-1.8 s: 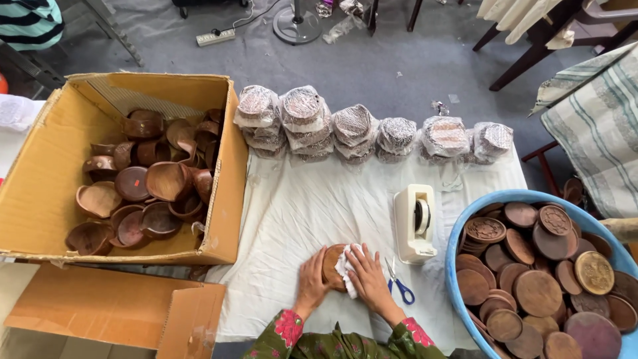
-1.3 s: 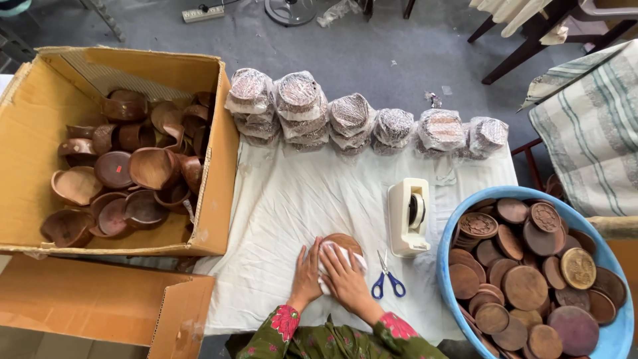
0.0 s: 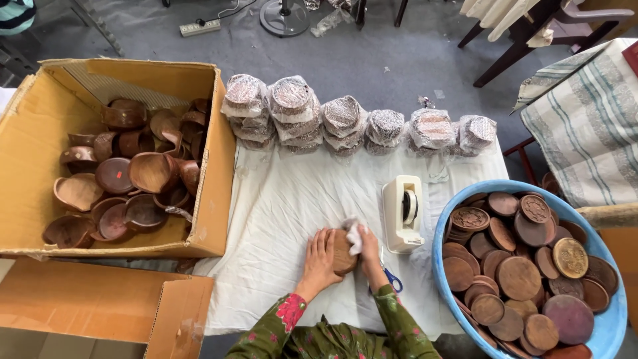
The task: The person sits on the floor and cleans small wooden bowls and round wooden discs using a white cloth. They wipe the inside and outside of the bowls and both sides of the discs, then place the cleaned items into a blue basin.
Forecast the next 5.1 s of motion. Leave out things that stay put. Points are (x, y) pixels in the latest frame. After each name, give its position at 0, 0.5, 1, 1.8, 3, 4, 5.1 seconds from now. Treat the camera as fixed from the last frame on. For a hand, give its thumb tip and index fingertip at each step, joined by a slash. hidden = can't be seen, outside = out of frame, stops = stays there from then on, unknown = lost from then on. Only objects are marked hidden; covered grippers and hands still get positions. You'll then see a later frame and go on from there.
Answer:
small wooden bowl: (341, 252) (338, 238) (336, 253) (338, 249) (339, 250) (341, 252) (334, 246)
white cleaning cloth: (353, 237) (353, 243) (328, 233) (328, 230) (328, 226) (329, 226) (346, 237)
left hand: (346, 275)/(332, 230) (350, 257)/(323, 228) (356, 268)/(326, 228) (353, 263)/(337, 226) (354, 265)/(328, 227) (354, 269)/(326, 227) (318, 230)/(328, 234)
right hand: (361, 228)/(355, 225) (355, 239)/(357, 224) (328, 226)/(328, 216) (328, 216)/(332, 214) (329, 216)/(334, 218) (327, 220)/(332, 219) (358, 232)/(349, 228)

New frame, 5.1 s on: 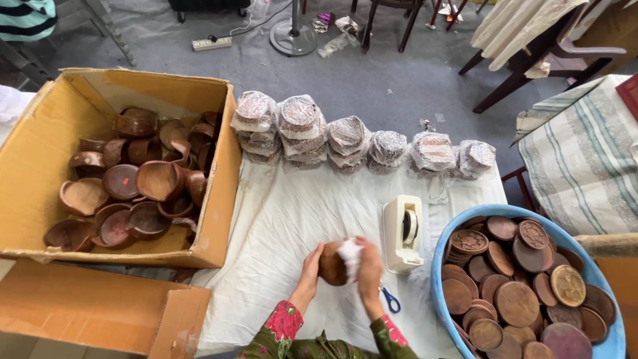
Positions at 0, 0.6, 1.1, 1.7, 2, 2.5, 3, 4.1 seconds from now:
small wooden bowl: (336, 263) (325, 273) (328, 275) (344, 259) (330, 271) (326, 269) (335, 285) (334, 276)
white cleaning cloth: (349, 255) (334, 259) (327, 254) (342, 262) (326, 261) (335, 266) (344, 266) (353, 265)
left hand: (321, 247)/(330, 251) (312, 256)/(324, 255) (313, 258)/(326, 259) (326, 252)/(341, 252) (322, 248)/(333, 245) (310, 254)/(321, 254) (315, 260)/(326, 269) (314, 248)/(322, 262)
right hand: (362, 251)/(353, 247) (335, 259)/(342, 240) (323, 255)/(326, 242) (326, 276)/(323, 257) (327, 247)/(323, 238) (333, 270)/(340, 247) (340, 247)/(339, 259) (354, 247)/(348, 250)

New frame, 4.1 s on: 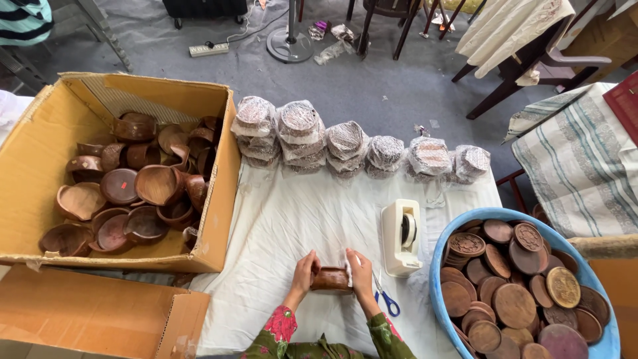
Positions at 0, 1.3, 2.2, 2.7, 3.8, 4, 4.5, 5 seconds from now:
small wooden bowl: (331, 279) (344, 272) (334, 276) (343, 274) (329, 264) (325, 269) stops
white cleaning cloth: (350, 268) (350, 254) (341, 265) (354, 263) (337, 247) (331, 250) (330, 262) (332, 262)
left hand: (311, 251)/(318, 265) (336, 250)/(333, 258) (318, 256)/(325, 265) (326, 257)/(329, 266) (313, 250)/(323, 251) (310, 252)/(322, 251) (316, 255)/(326, 256) (316, 254)/(326, 256)
right hand: (351, 250)/(345, 253) (360, 236)/(354, 244) (343, 243)/(344, 253) (350, 242)/(351, 252) (337, 249)/(342, 229) (334, 252)/(340, 232) (330, 258)/(335, 239) (331, 259)/(339, 238)

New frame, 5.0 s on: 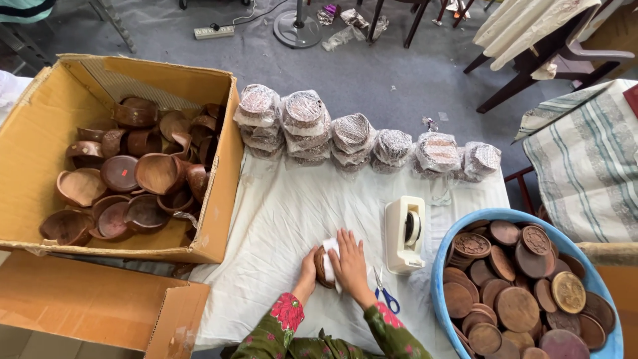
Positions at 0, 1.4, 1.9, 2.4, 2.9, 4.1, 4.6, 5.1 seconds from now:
small wooden bowl: (324, 266) (326, 261) (342, 254) (336, 261) stops
white cleaning cloth: (331, 256) (334, 256) (363, 262) (349, 250) (341, 251) (329, 258) (327, 258) (334, 260)
left hand: (315, 247)/(326, 249) (311, 246)/(323, 246) (358, 273)/(352, 271) (347, 288)/(316, 243) (347, 284)/(316, 244) stops
right hand: (330, 253)/(339, 232) (335, 249)/(340, 232) (370, 248)/(363, 246) (358, 235)/(356, 227) (349, 254)/(345, 231) (336, 271)/(331, 266) (332, 272)/(325, 260) (342, 260)/(342, 253)

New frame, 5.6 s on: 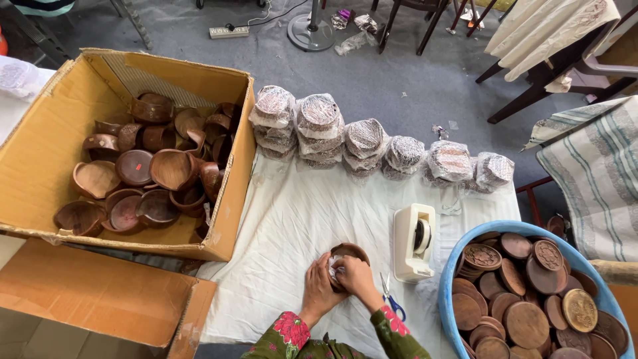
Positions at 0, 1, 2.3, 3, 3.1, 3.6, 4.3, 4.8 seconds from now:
white cleaning cloth: (334, 266) (340, 271) (342, 261) (335, 262) (337, 259) (337, 253) (336, 262) (336, 253)
left hand: (352, 289)/(327, 252) (345, 291)/(335, 259) (345, 291)/(331, 255) (337, 285)/(329, 256) stops
right hand: (336, 274)/(335, 271) (345, 271)/(349, 270) (351, 256)/(346, 257) (339, 266)/(340, 259) (341, 263)/(343, 253) (347, 259)/(342, 248) (343, 261)/(341, 260) (347, 261)/(343, 247)

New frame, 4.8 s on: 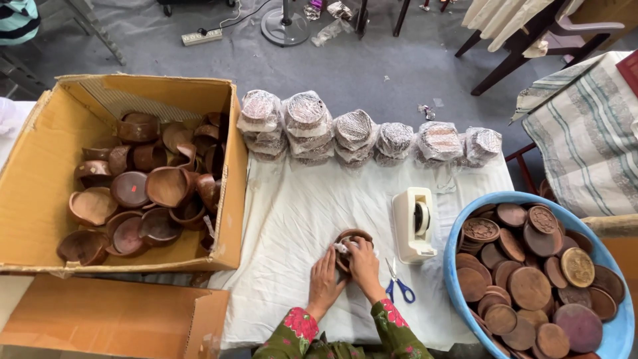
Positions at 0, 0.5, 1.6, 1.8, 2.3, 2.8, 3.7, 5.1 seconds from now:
white cleaning cloth: (341, 247) (350, 256) (344, 259) (347, 256) (347, 250) (346, 260) (560, 267) (493, 247)
left hand: (348, 278)/(331, 246) (355, 281)/(332, 245) (361, 277)/(334, 240) stops
right hand: (353, 254)/(347, 241) (360, 262)/(355, 260) (350, 256)/(353, 257) (350, 255)/(349, 254) (358, 258)/(352, 245) (353, 260)/(348, 257) (577, 270)/(574, 267) (489, 251)/(489, 234)

